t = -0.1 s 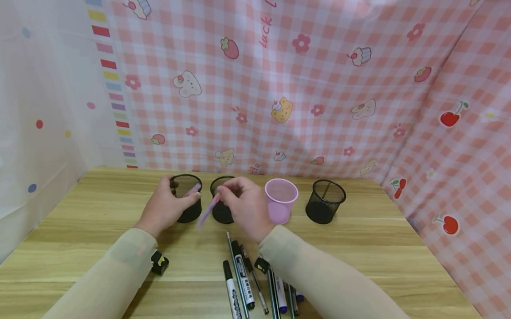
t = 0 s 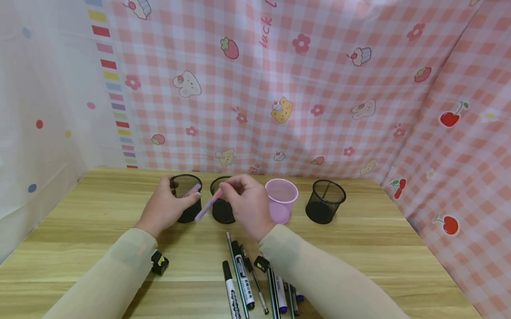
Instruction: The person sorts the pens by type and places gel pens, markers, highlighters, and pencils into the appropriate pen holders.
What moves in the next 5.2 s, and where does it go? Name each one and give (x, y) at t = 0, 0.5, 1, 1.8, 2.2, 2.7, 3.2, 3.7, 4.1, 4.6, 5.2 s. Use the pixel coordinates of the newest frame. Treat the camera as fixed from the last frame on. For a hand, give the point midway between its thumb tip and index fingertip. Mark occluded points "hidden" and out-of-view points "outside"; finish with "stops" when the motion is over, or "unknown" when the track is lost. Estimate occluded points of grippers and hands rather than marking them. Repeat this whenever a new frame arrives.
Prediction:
pink highlighter pen: (211, 203) (213, 183) (212, 180) (211, 180) (211, 181) (212, 182) (213, 182) (211, 182) (208, 182) (203, 185) (189, 191)
right hand: (221, 183) (228, 172) (227, 169) (224, 170) (224, 171) (225, 173) (227, 173) (224, 173) (219, 177) (213, 183) (214, 184)

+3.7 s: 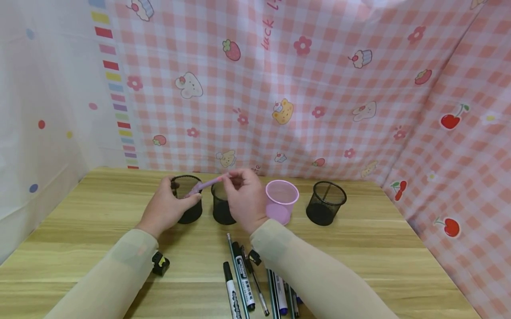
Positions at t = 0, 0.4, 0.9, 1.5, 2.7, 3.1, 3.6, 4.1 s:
pink highlighter pen: (212, 183) (209, 183) (204, 186) (190, 192) stops
white marker with blue cap: (299, 300) (299, 300) (299, 300) (299, 300) (299, 300) (299, 300) (299, 300) (300, 269)
left hand: (191, 183) (191, 183) (191, 183) (191, 183) (189, 181) (196, 174) (229, 186) (232, 189)
right hand: (225, 174) (220, 178) (214, 184) (215, 185) (264, 196) (279, 210) (287, 230) (290, 242)

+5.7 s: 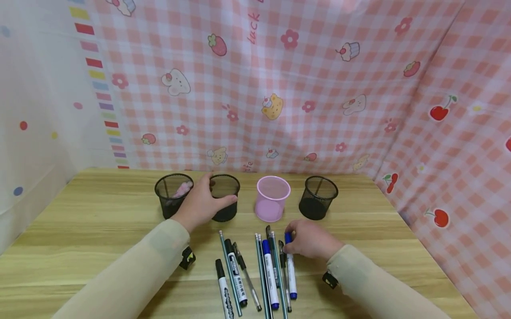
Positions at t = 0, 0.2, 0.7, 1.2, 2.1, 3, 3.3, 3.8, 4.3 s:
white marker with blue cap: (291, 265) (291, 265) (292, 255) (285, 233) (265, 191) (249, 185) (244, 186) (238, 188) (232, 190)
right hand: (282, 240) (282, 240) (283, 226) (282, 208) (275, 179) (260, 178) (255, 180) (249, 184) (246, 185)

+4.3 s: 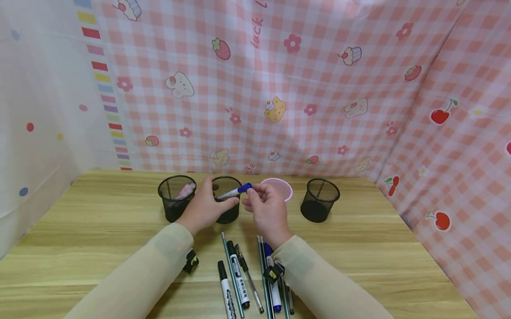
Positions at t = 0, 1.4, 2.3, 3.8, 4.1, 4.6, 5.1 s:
white marker with blue cap: (273, 280) (273, 280) (272, 276) (272, 277) (273, 275) (275, 271) (273, 263)
right hand: (248, 187) (262, 232) (264, 251) (262, 250) (263, 250) (263, 243) (264, 236)

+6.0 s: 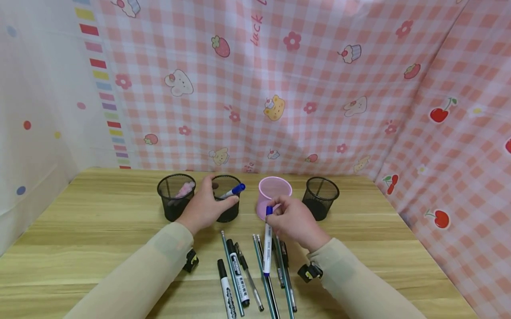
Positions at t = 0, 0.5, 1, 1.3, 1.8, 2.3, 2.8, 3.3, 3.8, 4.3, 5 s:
white marker with blue cap: (267, 242) (262, 219) (263, 194) (262, 185) (259, 179) (253, 182) (251, 183) (246, 186) (240, 189) (236, 189) (234, 190)
right hand: (265, 214) (269, 196) (277, 178) (278, 173) (274, 170) (268, 173) (265, 176) (260, 178) (254, 182) (249, 184) (246, 185)

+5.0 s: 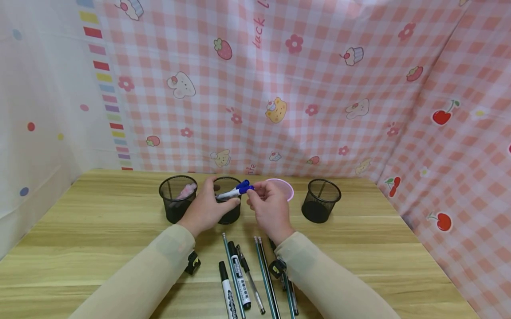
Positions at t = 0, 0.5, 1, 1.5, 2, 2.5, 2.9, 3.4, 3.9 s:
right hand: (248, 187) (246, 189) (240, 200) (231, 224) (227, 243) (229, 249) (235, 250) stops

